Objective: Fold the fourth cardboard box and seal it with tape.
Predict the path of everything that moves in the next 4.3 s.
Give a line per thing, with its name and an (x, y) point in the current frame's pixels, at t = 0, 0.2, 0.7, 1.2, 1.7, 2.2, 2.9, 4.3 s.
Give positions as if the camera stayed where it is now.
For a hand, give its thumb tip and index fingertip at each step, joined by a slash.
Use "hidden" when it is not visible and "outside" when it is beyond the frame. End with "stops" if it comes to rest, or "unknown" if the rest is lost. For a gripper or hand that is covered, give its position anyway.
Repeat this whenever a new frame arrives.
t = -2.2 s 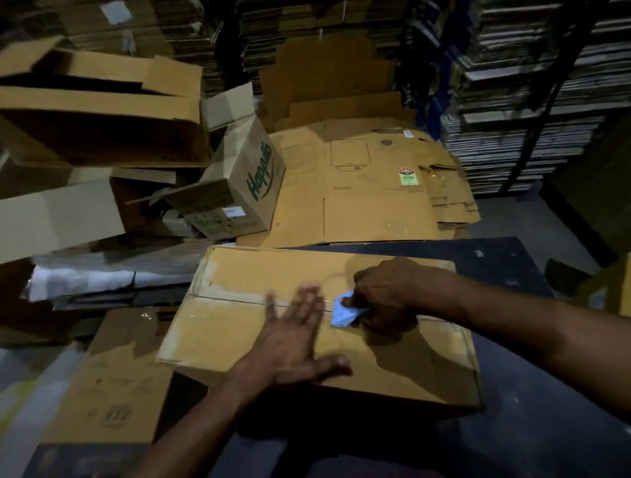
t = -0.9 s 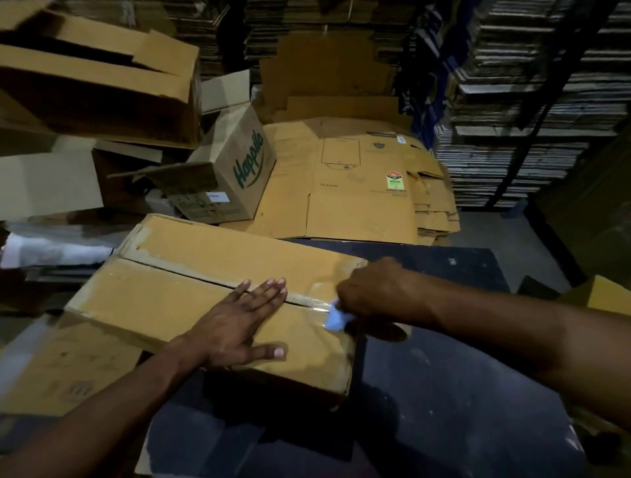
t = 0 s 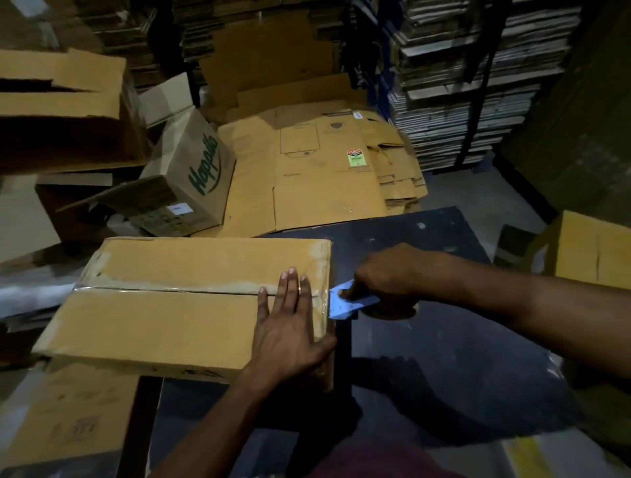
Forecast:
long tan cardboard box: (197, 306) (201, 303) (214, 304) (234, 301) (249, 298) (243, 298) (234, 298) (100, 296)
blue tape dispenser with tape roll: (367, 302) (369, 304) (368, 317) (391, 344) (391, 332) (399, 330) stops
left hand: (334, 330)/(302, 272) (334, 317)/(315, 271) (336, 329)/(333, 288) (366, 355)/(331, 318) (323, 277)/(321, 255) (321, 281)/(322, 262) (302, 274)/(301, 255) (48, 306)/(84, 289)
right hand: (365, 299)/(336, 291) (368, 305)/(342, 293) (382, 329)/(379, 317) (396, 340)/(376, 329) (385, 321)/(386, 305) (342, 286)/(340, 275) (331, 271)/(344, 249) (101, 307)/(115, 274)

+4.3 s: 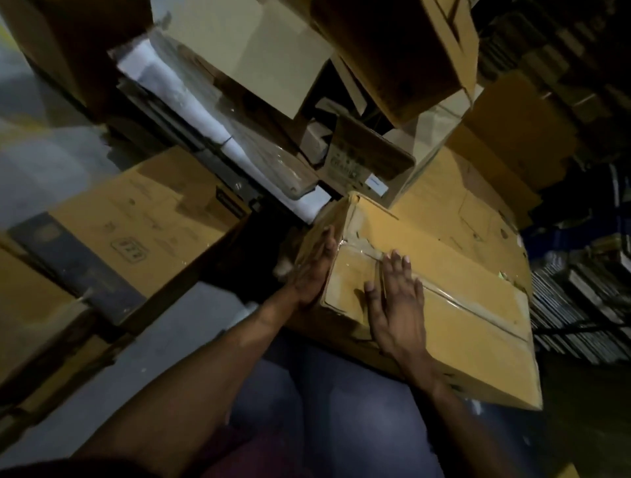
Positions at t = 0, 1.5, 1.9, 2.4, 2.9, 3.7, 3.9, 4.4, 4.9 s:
long tan cardboard box: (419, 301) (426, 322) (439, 343) (503, 365) (504, 368) (497, 385) stops
blue tape dispenser with tape roll: (466, 476) (466, 476) (466, 476) (466, 476) outside outside outside outside (520, 474)
left hand: (341, 236)/(335, 223) (453, 332)/(423, 282) (479, 379)/(427, 340) (526, 395)/(510, 342) (527, 426)/(498, 374) outside outside (444, 437)/(450, 448) (420, 426)/(411, 436)
right hand: (373, 281)/(387, 254) (498, 306)/(502, 294) (531, 357)/(519, 347) (538, 436)/(535, 462) outside/(471, 471) outside outside outside outside/(520, 449)

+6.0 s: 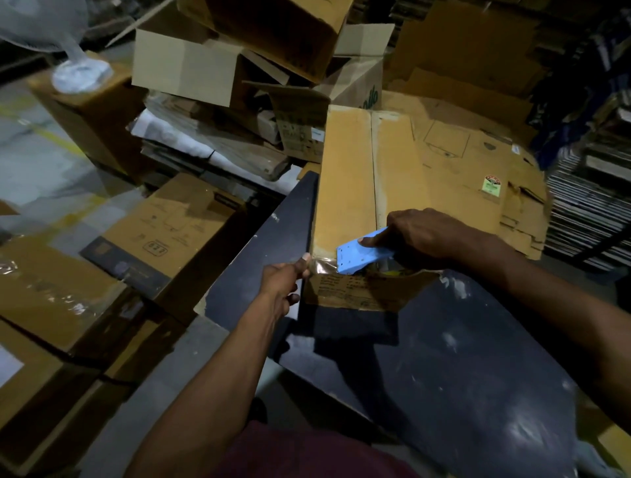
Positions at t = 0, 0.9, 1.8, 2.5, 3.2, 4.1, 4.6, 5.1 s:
long tan cardboard box: (371, 207) (371, 207) (376, 207) (368, 208) (372, 208) (397, 208) (412, 211) (420, 212)
blue tape dispenser with tape roll: (370, 255) (366, 258) (449, 271) (449, 270) (494, 285) (501, 298) (475, 314) (464, 354)
left hand: (309, 255)/(306, 269) (300, 247)/(304, 235) (388, 307)/(386, 259) (351, 296)/(356, 254) (362, 291)/(359, 256) (427, 310)/(428, 272) (427, 305)/(426, 274) (420, 303)/(422, 272)
right hand: (393, 253)/(357, 233) (377, 255)/(352, 244) (434, 267)/(457, 263) (445, 278)/(425, 254) (494, 286)/(478, 283) (511, 306)/(483, 291) (467, 305)/(465, 301) (453, 344)/(459, 345)

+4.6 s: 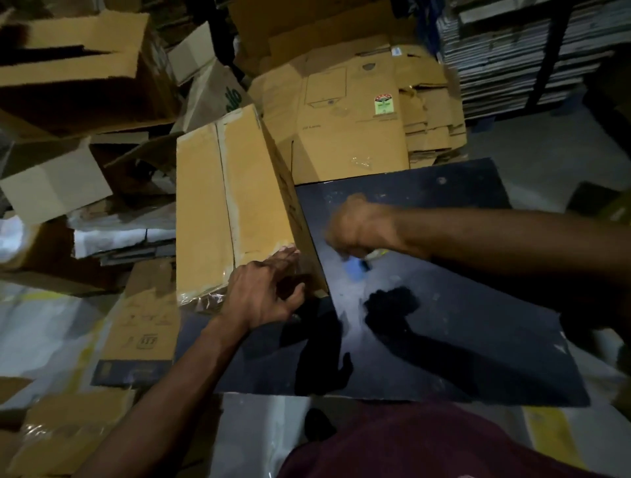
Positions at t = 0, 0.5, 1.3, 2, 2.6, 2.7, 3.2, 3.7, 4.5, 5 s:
long tan cardboard box: (242, 212) (256, 204) (266, 205) (261, 202) (256, 205) (252, 205) (216, 217) (188, 232) (186, 235) (197, 240)
blue tape dispenser with tape roll: (360, 262) (402, 290) (409, 280) (401, 256) stops
left hand: (301, 287)/(299, 254) (298, 287)/(300, 252) (309, 223)/(310, 211) (293, 239)/(292, 206) (293, 239)/(292, 208) (293, 240)/(292, 208) (200, 212)/(206, 206) (100, 315)/(158, 293) (155, 277)/(170, 260) (214, 261)/(227, 239)
right hand: (349, 258)/(351, 254) (387, 288)/(397, 283) (408, 277)/(389, 274) (312, 241)/(309, 227) (290, 258)/(300, 227) (303, 275)/(309, 239) (263, 226)/(262, 220) (158, 276)/(173, 249) (299, 260)/(294, 240) (310, 303)/(324, 267)

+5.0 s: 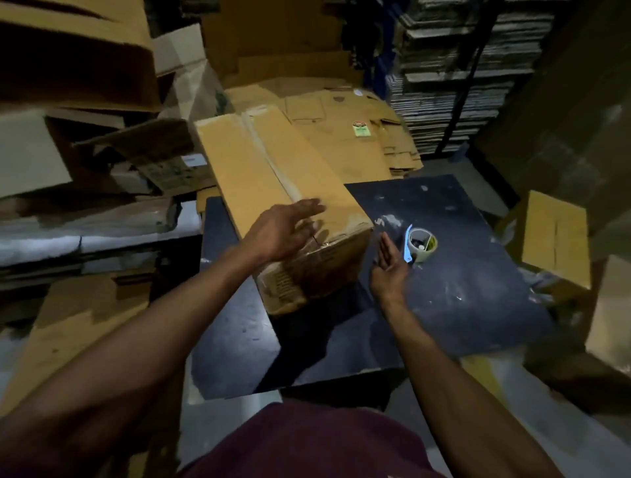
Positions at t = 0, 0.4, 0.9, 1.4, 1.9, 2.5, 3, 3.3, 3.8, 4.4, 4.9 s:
left hand: (315, 224)/(322, 206) (328, 228)/(348, 217) (327, 229)/(347, 218) (329, 231)/(342, 219) (330, 230)/(345, 217) (328, 231)/(343, 217) (282, 222)/(291, 213) (228, 271)/(264, 239) (248, 286)/(265, 238) (264, 285)/(266, 236) (274, 276)/(265, 237)
right hand: (376, 274)/(382, 241) (349, 277)/(370, 237) (351, 279)/(380, 243) (385, 231)/(375, 228) (366, 227)/(365, 218) (358, 234)/(362, 219) (331, 247)/(353, 212) (306, 273)/(319, 227) (274, 281)/(295, 230) (284, 303)/(295, 239) (269, 282)/(293, 240)

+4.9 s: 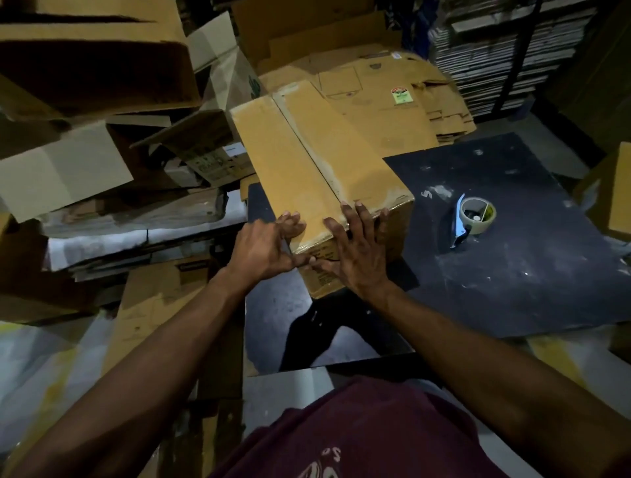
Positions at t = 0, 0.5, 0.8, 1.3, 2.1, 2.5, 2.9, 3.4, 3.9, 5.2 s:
long tan cardboard box: (322, 185) (319, 183) (316, 185) (316, 182) (313, 187) (286, 205) (278, 209) (273, 196) (273, 201) (345, 159)
left hand: (314, 254)/(302, 217) (312, 261)/(304, 219) (314, 260)/(304, 223) (314, 246)/(305, 222) (298, 224)/(302, 204) (255, 186)/(242, 187) (335, 201)/(315, 190) (270, 231)/(276, 204) (269, 233)/(249, 229) (409, 214)/(397, 172)
right hand: (309, 261)/(332, 218) (310, 255)/(334, 213) (309, 259)/(334, 213) (325, 242)/(334, 212) (387, 193)/(380, 171) (316, 265)/(320, 253) (351, 170)/(342, 152) (340, 213)/(330, 193) (345, 167)/(343, 154) (469, 212)/(451, 207)

